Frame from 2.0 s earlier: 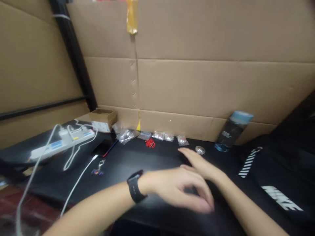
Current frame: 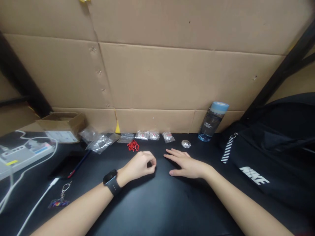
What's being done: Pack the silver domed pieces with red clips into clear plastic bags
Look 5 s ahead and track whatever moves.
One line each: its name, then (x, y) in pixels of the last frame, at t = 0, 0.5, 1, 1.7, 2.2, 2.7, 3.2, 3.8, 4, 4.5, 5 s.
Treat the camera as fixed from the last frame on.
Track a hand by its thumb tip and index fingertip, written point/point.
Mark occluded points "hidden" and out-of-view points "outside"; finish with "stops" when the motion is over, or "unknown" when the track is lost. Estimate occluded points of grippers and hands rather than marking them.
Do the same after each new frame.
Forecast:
silver domed piece: (186, 143) (186, 143) (186, 143) (186, 143) (187, 145) (186, 144) (186, 143) (176, 154) (176, 152) (172, 154) (170, 156)
left hand: (153, 167)/(155, 168) (150, 163)/(152, 167) (153, 157)/(152, 157) (150, 153)/(145, 159) (156, 167)/(155, 166) (159, 176)/(166, 164) (158, 176)/(165, 164) (136, 145)/(140, 146) (135, 147)/(141, 149) (141, 148)/(141, 150) (144, 147)/(144, 149)

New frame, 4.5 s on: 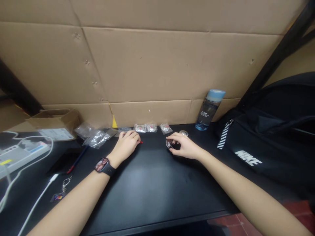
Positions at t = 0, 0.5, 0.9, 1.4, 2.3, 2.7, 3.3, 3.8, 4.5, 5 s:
silver domed piece: (170, 144) (168, 146) (164, 149) (160, 150) (159, 151) (158, 150) (157, 149) (159, 149) (156, 146) (158, 147)
small red clip: (141, 142) (145, 139) (153, 146) (157, 150) (158, 151) (158, 150) (158, 149) (155, 148) (152, 146) (155, 148)
left hand: (139, 140)/(139, 143) (142, 139)/(142, 141) (153, 148)/(152, 145) (156, 151)/(158, 150) (157, 149)/(157, 150) (157, 149)/(158, 149) (157, 149)/(158, 151) (157, 148)/(158, 149) (158, 153)/(157, 141) (161, 156)/(161, 143)
right hand: (171, 150)/(166, 140) (171, 152)/(165, 142) (168, 155)/(162, 144) (163, 158)/(158, 145) (161, 158)/(158, 144) (160, 157)/(158, 144) (162, 157)/(157, 143) (162, 157)/(159, 141) (164, 148)/(161, 146) (163, 150)/(160, 148)

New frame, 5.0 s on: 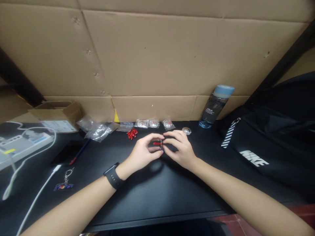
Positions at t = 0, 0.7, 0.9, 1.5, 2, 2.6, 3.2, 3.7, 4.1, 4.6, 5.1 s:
silver domed piece: (161, 144) (163, 147) (164, 148) (162, 147) (161, 145) (171, 137) (173, 136) (173, 140) (173, 143) stops
small red clip: (157, 144) (159, 147) (160, 147) (166, 146) (164, 145) (174, 136) (176, 135) (175, 138) (176, 140) stops
small clear plastic bag: (125, 126) (125, 126) (125, 126) (125, 126) (125, 126) (125, 126) (142, 137) (156, 147) (160, 148) (159, 150) (161, 156)
left hand: (163, 152)/(164, 139) (164, 155)/(166, 142) (165, 156)/(167, 143) (163, 155)/(165, 142) (164, 155)/(164, 142) (129, 137)/(125, 136) (137, 136)/(143, 127) (153, 152)/(155, 149) (147, 155)/(164, 147) (150, 156)/(162, 151) (159, 164)/(165, 158)
right hand: (165, 146)/(162, 144) (168, 147)/(166, 148) (168, 147)/(167, 148) (169, 146)/(167, 144) (168, 145)/(167, 145) (176, 136)/(174, 137) (177, 135)/(175, 136) (177, 138)/(174, 139) (176, 142)/(172, 139) (185, 129)/(181, 127) (187, 134)/(184, 129)

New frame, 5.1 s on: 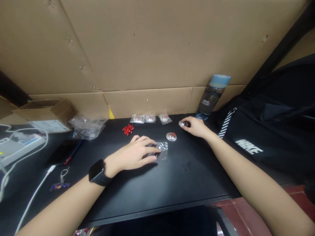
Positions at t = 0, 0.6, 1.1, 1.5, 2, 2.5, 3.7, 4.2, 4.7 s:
silver domed piece: (183, 124) (183, 124) (184, 124) (184, 124) (174, 125) (178, 127) (183, 126) stops
small clear plastic bag: (158, 150) (162, 160) (152, 160) stops
left hand: (156, 158)/(162, 152) (163, 165)/(167, 160) (130, 125)/(132, 127) (125, 126)/(127, 126) (128, 125)/(131, 125) (123, 127)/(123, 128) (124, 130)/(125, 127) (119, 131)/(123, 126) (118, 130)/(120, 128)
right hand: (184, 126)/(181, 123) (185, 128)/(183, 124) (186, 128)/(183, 122) (186, 126)/(182, 122) (179, 124)/(174, 122) (182, 125)/(177, 124) (179, 129)/(176, 124) stops

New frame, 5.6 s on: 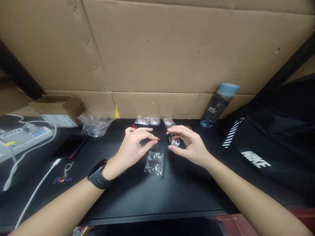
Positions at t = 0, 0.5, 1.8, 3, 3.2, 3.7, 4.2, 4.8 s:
silver domed piece: (170, 139) (166, 145) (163, 148) (162, 147) (162, 147) (163, 147) (163, 145) (162, 148)
small red clip: (158, 140) (161, 144) (161, 148) stops
left hand: (157, 141)/(156, 142) (162, 145)/(161, 143) (160, 145)/(161, 149) (160, 145)/(162, 147) (161, 147)/(163, 149) (159, 146)/(161, 149) (161, 147)/(163, 149) (162, 146)/(162, 146)
right hand: (170, 147)/(168, 132) (166, 154)/(164, 138) (164, 162)/(165, 138) (164, 159)/(163, 138) (164, 158)/(164, 138) (163, 158)/(163, 139) (164, 157)/(165, 139) (163, 160)/(164, 138)

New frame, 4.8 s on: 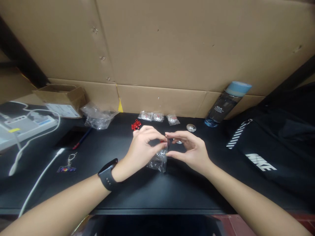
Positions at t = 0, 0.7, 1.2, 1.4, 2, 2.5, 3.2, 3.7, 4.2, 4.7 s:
small red clip: (166, 144) (170, 143) (169, 143) (169, 143) (166, 136) (167, 138) (169, 143) stops
left hand: (166, 142)/(167, 143) (169, 144)/(169, 143) (166, 143)/(167, 143) (165, 142)/(165, 143) (164, 138)/(165, 135) (165, 139)/(166, 139) (167, 142)/(167, 143) stops

